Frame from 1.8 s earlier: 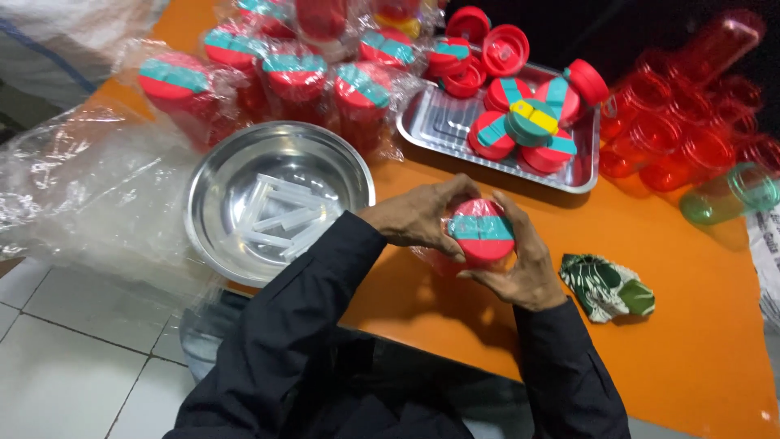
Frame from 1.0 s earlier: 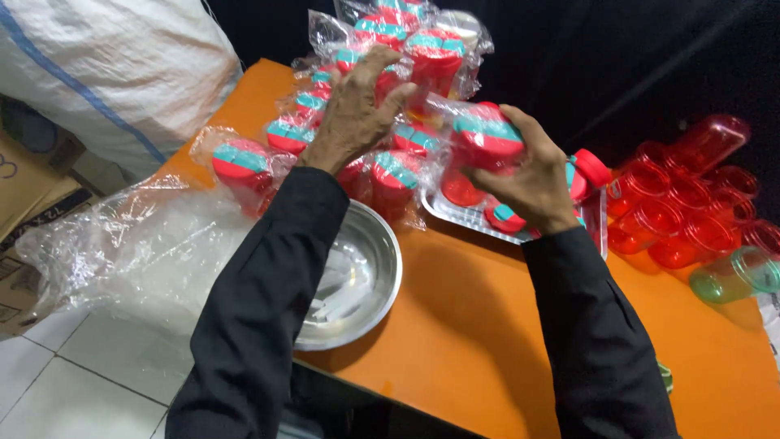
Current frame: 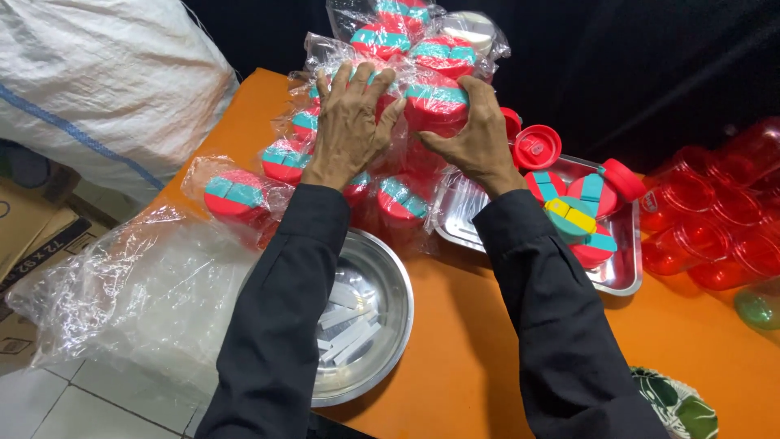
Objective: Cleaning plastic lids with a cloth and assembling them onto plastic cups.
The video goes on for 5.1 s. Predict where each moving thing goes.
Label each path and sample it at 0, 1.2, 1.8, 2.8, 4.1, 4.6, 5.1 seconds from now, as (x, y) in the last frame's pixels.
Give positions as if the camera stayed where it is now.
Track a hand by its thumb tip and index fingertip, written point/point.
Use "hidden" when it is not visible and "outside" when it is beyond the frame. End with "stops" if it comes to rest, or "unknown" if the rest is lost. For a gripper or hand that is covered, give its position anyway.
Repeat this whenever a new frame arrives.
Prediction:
left hand: (401, 101)/(392, 73) (398, 100)/(388, 70) (400, 107)/(386, 68) (401, 108)/(390, 72) (414, 121)/(390, 70) (426, 132)/(391, 63) (426, 159)/(407, 139)
right hand: (417, 132)/(453, 82) (405, 141)/(468, 64) (407, 152)/(473, 61) (403, 141)/(470, 65) (412, 150)/(454, 80) (416, 146)/(466, 69) (492, 152)/(510, 134)

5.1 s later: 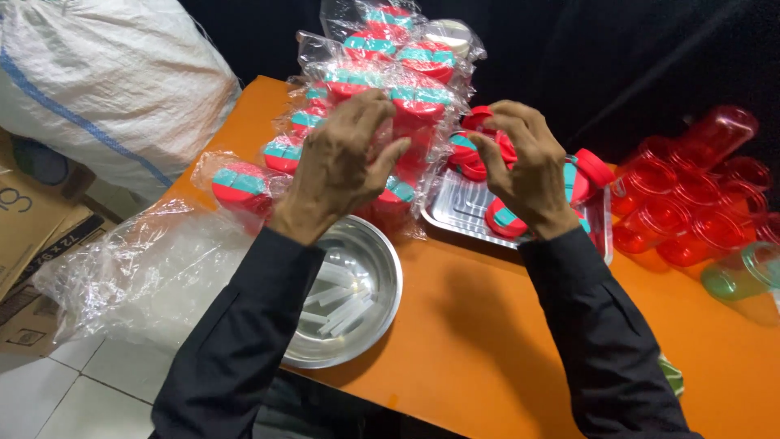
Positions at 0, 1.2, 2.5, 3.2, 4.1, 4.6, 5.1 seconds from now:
green plastic cup: (741, 273) (741, 273) (532, 281) (486, 258) (480, 257) (479, 261) (478, 271)
green and white patterned cloth: (670, 376) (670, 376) (670, 376) (501, 351) (519, 300) (523, 259) (491, 280)
left hand: (409, 145)/(391, 127) (624, 337)/(637, 313) (567, 327)/(529, 265) (515, 290)/(492, 260) (475, 257)/(478, 253) (480, 256)/(474, 241) (470, 250)/(474, 246)
right hand: (468, 139)/(483, 123) (723, 317)/outside (537, 317)/(573, 287) (514, 357)/(517, 348) (502, 328)/(509, 307) (509, 292)/(508, 272) (461, 331)/(461, 298)

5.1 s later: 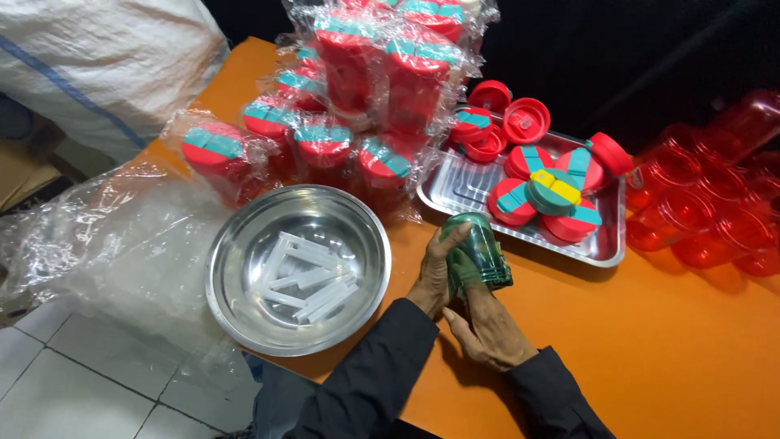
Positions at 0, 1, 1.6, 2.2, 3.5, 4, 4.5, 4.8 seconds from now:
green plastic cup: (473, 252) (459, 241) (463, 243) (469, 254) (467, 255) (461, 248) (468, 249) (468, 251)
green and white patterned cloth: (485, 260) (460, 252) (466, 251) (463, 259) (466, 259) (460, 259) (465, 258) (465, 251)
left hand: (464, 223)/(470, 222) (438, 210)/(460, 218) (446, 215)/(459, 218) (451, 225)/(467, 225) (462, 226)/(472, 226) (443, 216)/(461, 220) (460, 222)/(463, 225) (459, 223)/(470, 224)
right hand: (450, 310)/(452, 277) (461, 290)/(454, 273) (432, 295)/(451, 259) (432, 308)/(429, 294) (422, 299)/(445, 250) (456, 277)/(435, 265) (468, 288)/(457, 253) (425, 311)/(445, 247)

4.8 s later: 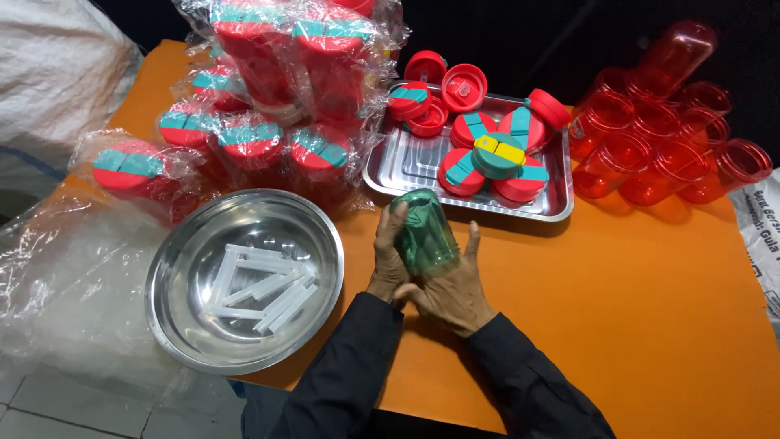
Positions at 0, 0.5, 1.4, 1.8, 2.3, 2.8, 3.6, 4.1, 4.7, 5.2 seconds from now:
green plastic cup: (423, 232) (413, 229) (410, 223) (435, 232) (410, 218) (429, 230) stops
green and white patterned cloth: (422, 232) (409, 232) (410, 240) (434, 235) (456, 271) (414, 239) (433, 242) (449, 235) (421, 237) (443, 229)
left hand: (409, 205)/(421, 204) (393, 198)/(409, 205) (398, 192)/(406, 195) (423, 249)/(439, 208) (396, 196)/(408, 196) (411, 209)/(429, 207) (409, 207)/(423, 200) (412, 209)/(421, 199) (409, 211)/(421, 199) (415, 213)/(424, 201)
right hand: (390, 299)/(402, 231) (391, 306)/(401, 241) (406, 291)/(401, 266) (402, 263)/(418, 239) (474, 250)/(468, 243) (417, 274)/(408, 236) (429, 257)/(449, 218) (431, 252)/(450, 221) (417, 263)/(446, 217) (438, 240)/(463, 200)

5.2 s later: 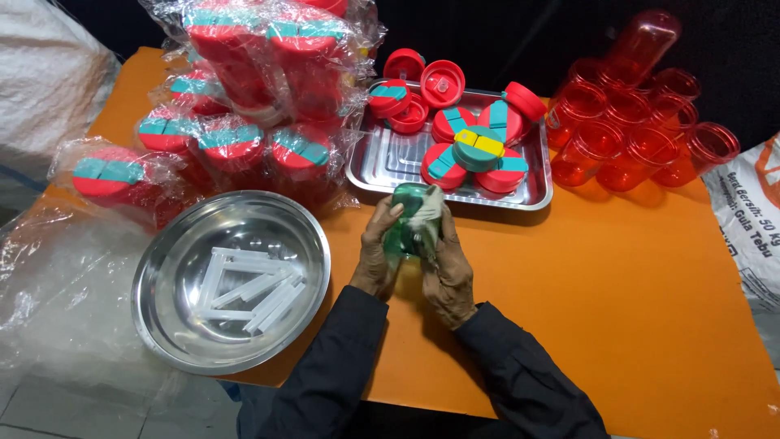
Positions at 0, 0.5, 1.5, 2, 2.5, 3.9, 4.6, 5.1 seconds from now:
green plastic cup: (411, 221) (406, 220) (409, 216) (412, 220) (411, 221) (422, 239) (404, 215) (413, 218)
green and white patterned cloth: (425, 222) (415, 226) (419, 224) (425, 232) (434, 230) (441, 266) (410, 222) (429, 244)
left hand: (399, 208)/(407, 196) (389, 208)/(398, 197) (404, 211)/(400, 194) (400, 211)/(405, 195) (402, 214)/(408, 193) (421, 227)/(424, 206) (401, 199)/(390, 201) (412, 211)/(391, 195)
right hand: (421, 233)/(444, 193) (418, 248)/(419, 216) (420, 244)/(432, 205) (424, 245)/(431, 209) (429, 239)/(441, 209) (431, 234)/(413, 244) (431, 245)/(431, 248) (437, 241)/(428, 232)

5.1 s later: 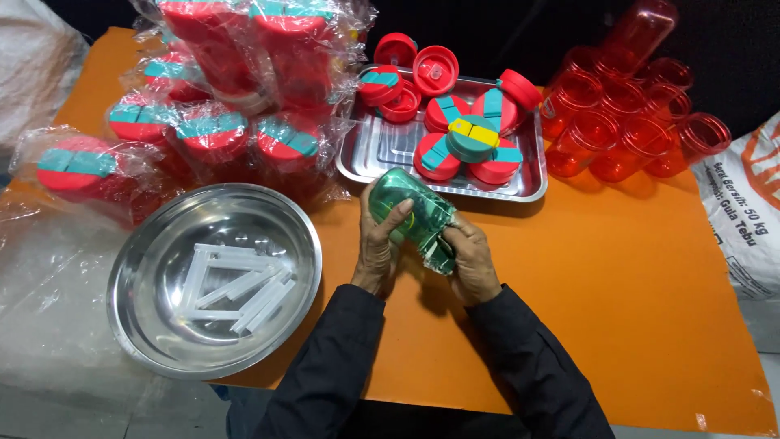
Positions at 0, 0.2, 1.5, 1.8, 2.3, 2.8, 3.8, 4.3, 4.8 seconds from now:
green plastic cup: (411, 207) (398, 205) (593, 220) stops
green and white patterned cloth: (427, 234) (423, 245) (609, 239) (603, 234) (634, 242) (492, 200) (473, 205) (464, 208) (428, 256)
green lid with yellow flaps: (472, 139) (472, 139) (472, 139) (472, 139) (472, 139) (472, 139) (478, 121) (459, 160) (414, 213)
left hand: (410, 200)/(388, 183) (390, 191)/(379, 184) (493, 251)/(492, 222) (489, 248)/(487, 225) (484, 242)/(484, 228) (442, 205)/(441, 193) (428, 201)/(425, 182) (393, 190)/(400, 173) (393, 182)/(420, 177)
right hand: (435, 231)/(426, 221) (429, 251)/(411, 239) (579, 215)/(634, 195) (573, 211)/(623, 195) (587, 237)/(669, 215) (477, 196)/(493, 163) (486, 145)/(498, 126) (473, 154)/(482, 173) (421, 199)/(422, 216)

